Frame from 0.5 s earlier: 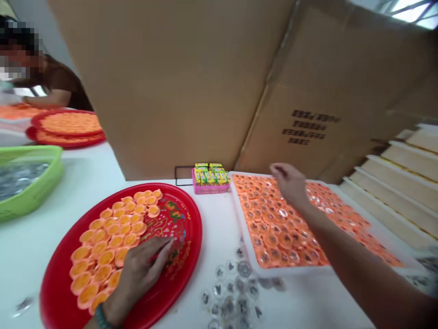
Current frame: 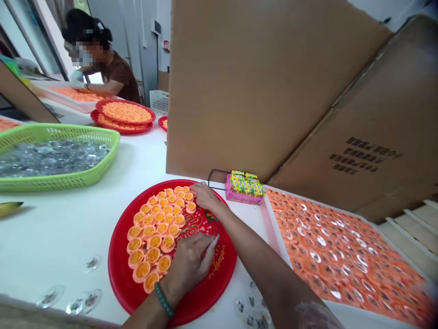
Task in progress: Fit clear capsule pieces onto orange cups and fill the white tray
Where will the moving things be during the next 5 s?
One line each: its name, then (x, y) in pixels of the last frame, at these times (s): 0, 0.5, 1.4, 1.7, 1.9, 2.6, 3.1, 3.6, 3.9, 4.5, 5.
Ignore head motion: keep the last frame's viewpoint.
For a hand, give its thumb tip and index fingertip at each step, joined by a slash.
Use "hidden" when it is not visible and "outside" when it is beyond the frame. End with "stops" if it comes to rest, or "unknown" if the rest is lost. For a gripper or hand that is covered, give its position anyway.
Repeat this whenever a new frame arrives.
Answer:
orange cup: (192, 189) (201, 212) (213, 255) (209, 251) (211, 248) (215, 249) (216, 247) (212, 245) (209, 244) (209, 246) (212, 249)
left hand: (212, 244)/(217, 246) (199, 227)/(201, 224) (228, 256)/(221, 250) (219, 244)/(214, 243) (214, 242)/(217, 241) (219, 247)/(218, 244) (221, 249)/(218, 242) (221, 247)/(215, 239) (218, 241)/(213, 234) (219, 246)/(213, 242) (220, 247)/(217, 242)
right hand: (196, 194)/(190, 194) (201, 216)/(198, 208) (266, 271)/(256, 256) (247, 286)/(237, 278) (250, 271)/(241, 263) (221, 257)/(217, 254) (219, 258)/(214, 257) (219, 258)/(216, 258) (256, 260)/(247, 256) (249, 281)/(241, 266) (245, 271)/(242, 256)

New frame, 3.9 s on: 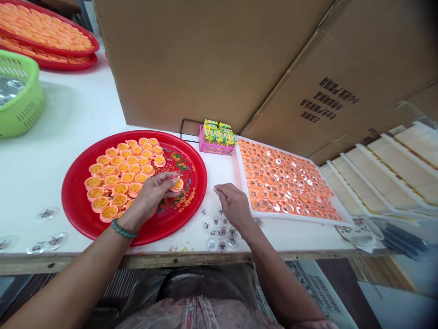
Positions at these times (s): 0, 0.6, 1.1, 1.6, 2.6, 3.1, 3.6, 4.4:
clear capsule piece: hidden hidden (205, 194) (196, 192) (195, 193) (183, 184) stops
left hand: (182, 179)/(180, 176) (183, 184)/(180, 182) (185, 184)/(183, 182) (184, 183)/(185, 182) (185, 183)/(186, 181) (186, 182)/(190, 179) (189, 186)/(190, 174) (190, 186)/(192, 175)
right hand: (219, 192)/(211, 190) (213, 208)/(208, 199) (206, 198)/(205, 188) (198, 192)/(200, 186) (198, 191)/(197, 187) (186, 182)/(186, 180) (188, 182)/(189, 180) (191, 191)/(191, 174)

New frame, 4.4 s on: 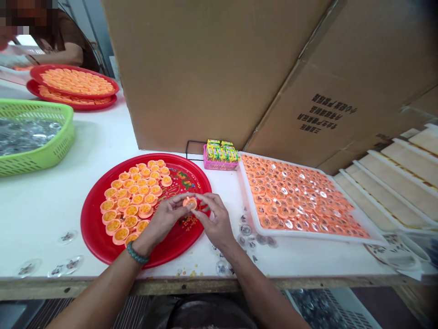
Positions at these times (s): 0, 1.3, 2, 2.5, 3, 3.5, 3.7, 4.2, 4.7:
orange cup: (190, 204) (190, 206) (190, 206) (188, 214) (191, 216) (187, 215) (187, 217) (189, 207) (188, 204)
clear capsule piece: (190, 202) (191, 204) (201, 206) (199, 206) (200, 205) (193, 207) (191, 207) (203, 206) (200, 203)
left hand: (195, 206)/(196, 194) (195, 210)/(198, 199) (194, 209)/(195, 199) (193, 207)/(196, 204) (197, 210)/(198, 207) (194, 209)/(193, 207) (194, 210)/(193, 211) (186, 204)/(192, 199) (190, 209)/(193, 196)
right hand: (195, 210)/(195, 194) (194, 213)/(193, 199) (198, 212)/(203, 200) (196, 212)/(199, 198) (203, 207)/(206, 200) (197, 212)/(195, 201) (195, 213)/(193, 206) (205, 203)/(205, 199) (204, 202)/(205, 199)

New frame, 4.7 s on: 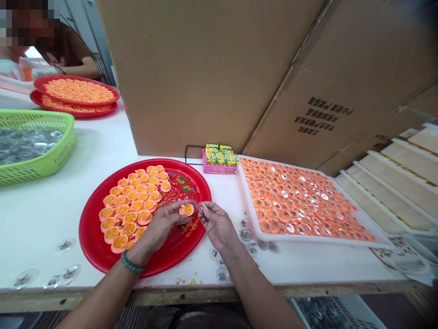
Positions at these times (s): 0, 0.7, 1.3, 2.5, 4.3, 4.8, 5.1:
orange cup: (187, 210) (187, 209) (187, 213) (188, 214) (245, 221) (352, 214) hidden
clear capsule piece: (199, 209) (191, 207) (189, 211) (188, 212) (248, 223) hidden hidden
right hand: (203, 208)/(205, 205) (194, 204)/(194, 202) (193, 211)/(191, 207) (192, 220)/(186, 212) (252, 225)/(258, 211) (352, 212)/(355, 215) unknown

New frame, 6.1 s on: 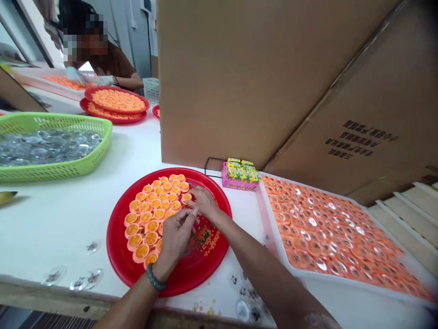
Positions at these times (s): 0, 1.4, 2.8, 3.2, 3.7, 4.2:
orange cup: (186, 198) (210, 232) (212, 236) (212, 236) (215, 239) (217, 237)
clear capsule piece: hidden hidden hidden (240, 276) (234, 247) (226, 239)
left hand: (196, 211)/(198, 219) (208, 226)/(208, 222) (212, 230)/(211, 226) (213, 230)/(211, 226) (217, 231)/(216, 229) (222, 238)/(221, 229)
right hand: (187, 200)/(189, 199) (216, 227)/(209, 224) (230, 282)/(237, 275) (235, 276)/(235, 272) (236, 246)/(237, 247) (228, 237)/(225, 238)

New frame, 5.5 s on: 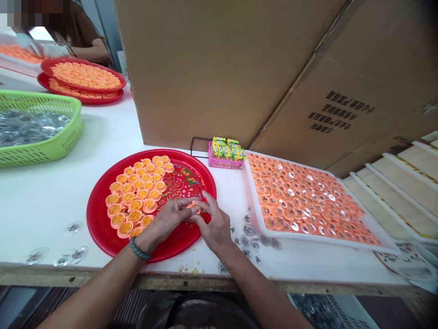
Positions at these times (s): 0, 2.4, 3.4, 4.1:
orange cup: (146, 220) (146, 220) (158, 224) (189, 201)
left hand: (200, 209)/(205, 200) (128, 178)/(139, 172) (117, 175)/(128, 174) (190, 201)/(191, 194)
right hand: (194, 215)/(202, 191) (303, 180)/(304, 173) (157, 232)/(154, 220) (189, 208)/(189, 196)

